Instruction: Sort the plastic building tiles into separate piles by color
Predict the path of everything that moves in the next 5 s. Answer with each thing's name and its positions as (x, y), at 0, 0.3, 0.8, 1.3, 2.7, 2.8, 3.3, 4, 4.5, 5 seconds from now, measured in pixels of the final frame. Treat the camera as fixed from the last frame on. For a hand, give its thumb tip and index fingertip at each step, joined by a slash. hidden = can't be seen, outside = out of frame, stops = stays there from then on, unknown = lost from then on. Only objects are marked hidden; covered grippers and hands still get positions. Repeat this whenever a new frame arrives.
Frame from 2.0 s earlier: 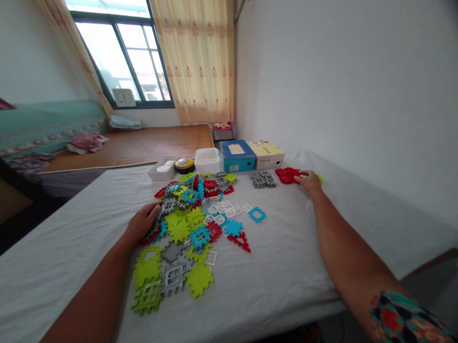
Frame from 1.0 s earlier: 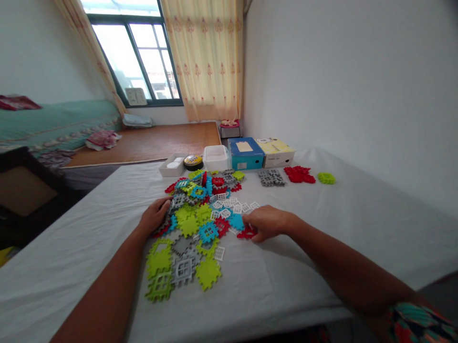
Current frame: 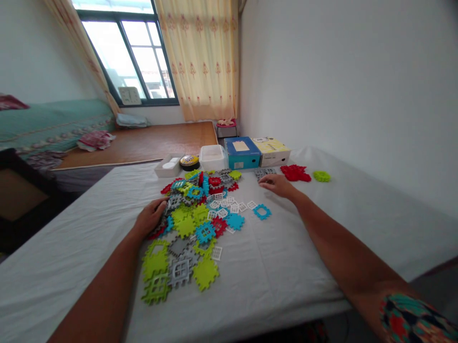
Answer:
small white window piece: (243, 207) (243, 205) (280, 199) stops
small white window piece: (252, 205) (252, 205) (252, 205) (252, 205) (265, 204) (263, 204) (281, 205) stops
blue open-frame tile: (262, 212) (262, 212) (262, 212) (262, 212) (264, 218) (263, 218) (299, 187) (316, 200) stops
solid blue square tile: (235, 221) (235, 221) (235, 221) (235, 221) (235, 221) (235, 221) (235, 221) (235, 221) (235, 219) (316, 196)
right hand: (263, 185)/(262, 184) (241, 213)/(239, 207) (274, 188)/(276, 189) (253, 208)/(251, 203) (265, 215)/(262, 211) (264, 215)/(261, 213) (299, 188)/(303, 190) (306, 190)/(310, 193) (238, 233)/(237, 218) (312, 196)/(321, 192)

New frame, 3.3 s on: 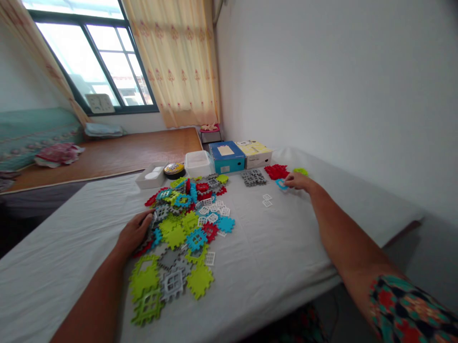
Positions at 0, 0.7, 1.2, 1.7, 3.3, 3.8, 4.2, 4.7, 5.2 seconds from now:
blue open-frame tile: (282, 185) (298, 195) stops
solid blue square tile: (225, 224) (225, 224) (227, 222) (298, 192) stops
red square tile: (210, 232) (210, 232) (210, 232) (210, 232) (250, 189) (278, 189) (299, 189) stops
right hand: (283, 186)/(286, 187) (289, 187)/(292, 189) (230, 236)/(227, 222) (294, 193)/(302, 188) (250, 197)/(251, 188) unknown

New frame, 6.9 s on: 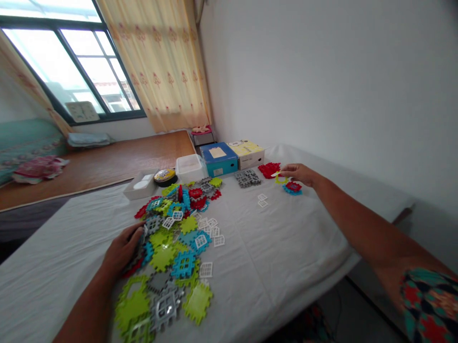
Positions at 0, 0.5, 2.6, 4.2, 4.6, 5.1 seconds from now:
lime green open-frame tile: (281, 177) (239, 213) (301, 171) stops
lime green tile: hidden hidden hidden (302, 160) (309, 171) hidden
right hand: (279, 175)/(280, 176) (235, 215)/(228, 210) unknown

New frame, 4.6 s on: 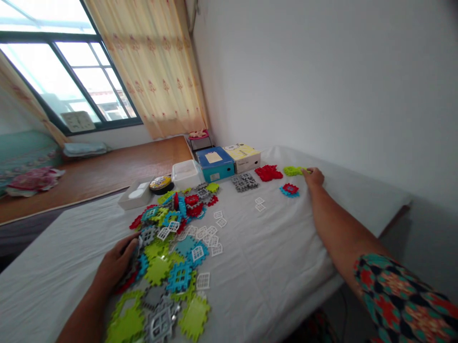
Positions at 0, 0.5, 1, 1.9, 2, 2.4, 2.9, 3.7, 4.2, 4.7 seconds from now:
blue window tile: (180, 277) (180, 277) (180, 277) (180, 277) (180, 277) (180, 277) (180, 277) (174, 277) (205, 225) (298, 186)
right hand: (307, 171)/(308, 170) (304, 176)/(297, 169) (299, 177)/(290, 168) (295, 178)/(284, 175) (295, 178)/(285, 175) (308, 175)/(302, 168) unknown

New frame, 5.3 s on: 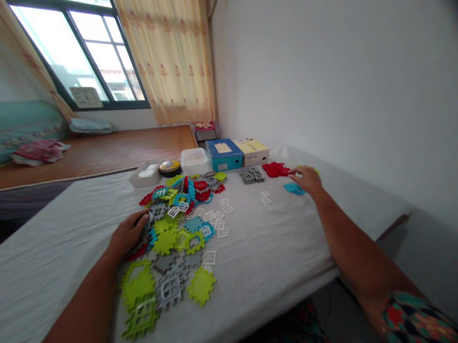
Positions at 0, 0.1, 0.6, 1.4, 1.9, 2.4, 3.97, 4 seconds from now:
red square tile: (294, 172) (288, 164) (277, 168) hidden hidden hidden hidden hidden
blue window tile: (301, 189) (301, 189) (301, 189) (308, 181) (290, 185) (293, 188) (311, 191) (311, 191)
right hand: (289, 176)/(289, 174) (286, 167)/(287, 166) (296, 174)/(294, 174) (303, 185)/(305, 183) (289, 190)/(284, 182) (292, 196)/(285, 186) (297, 183)/(294, 179) (293, 182)/(290, 177)

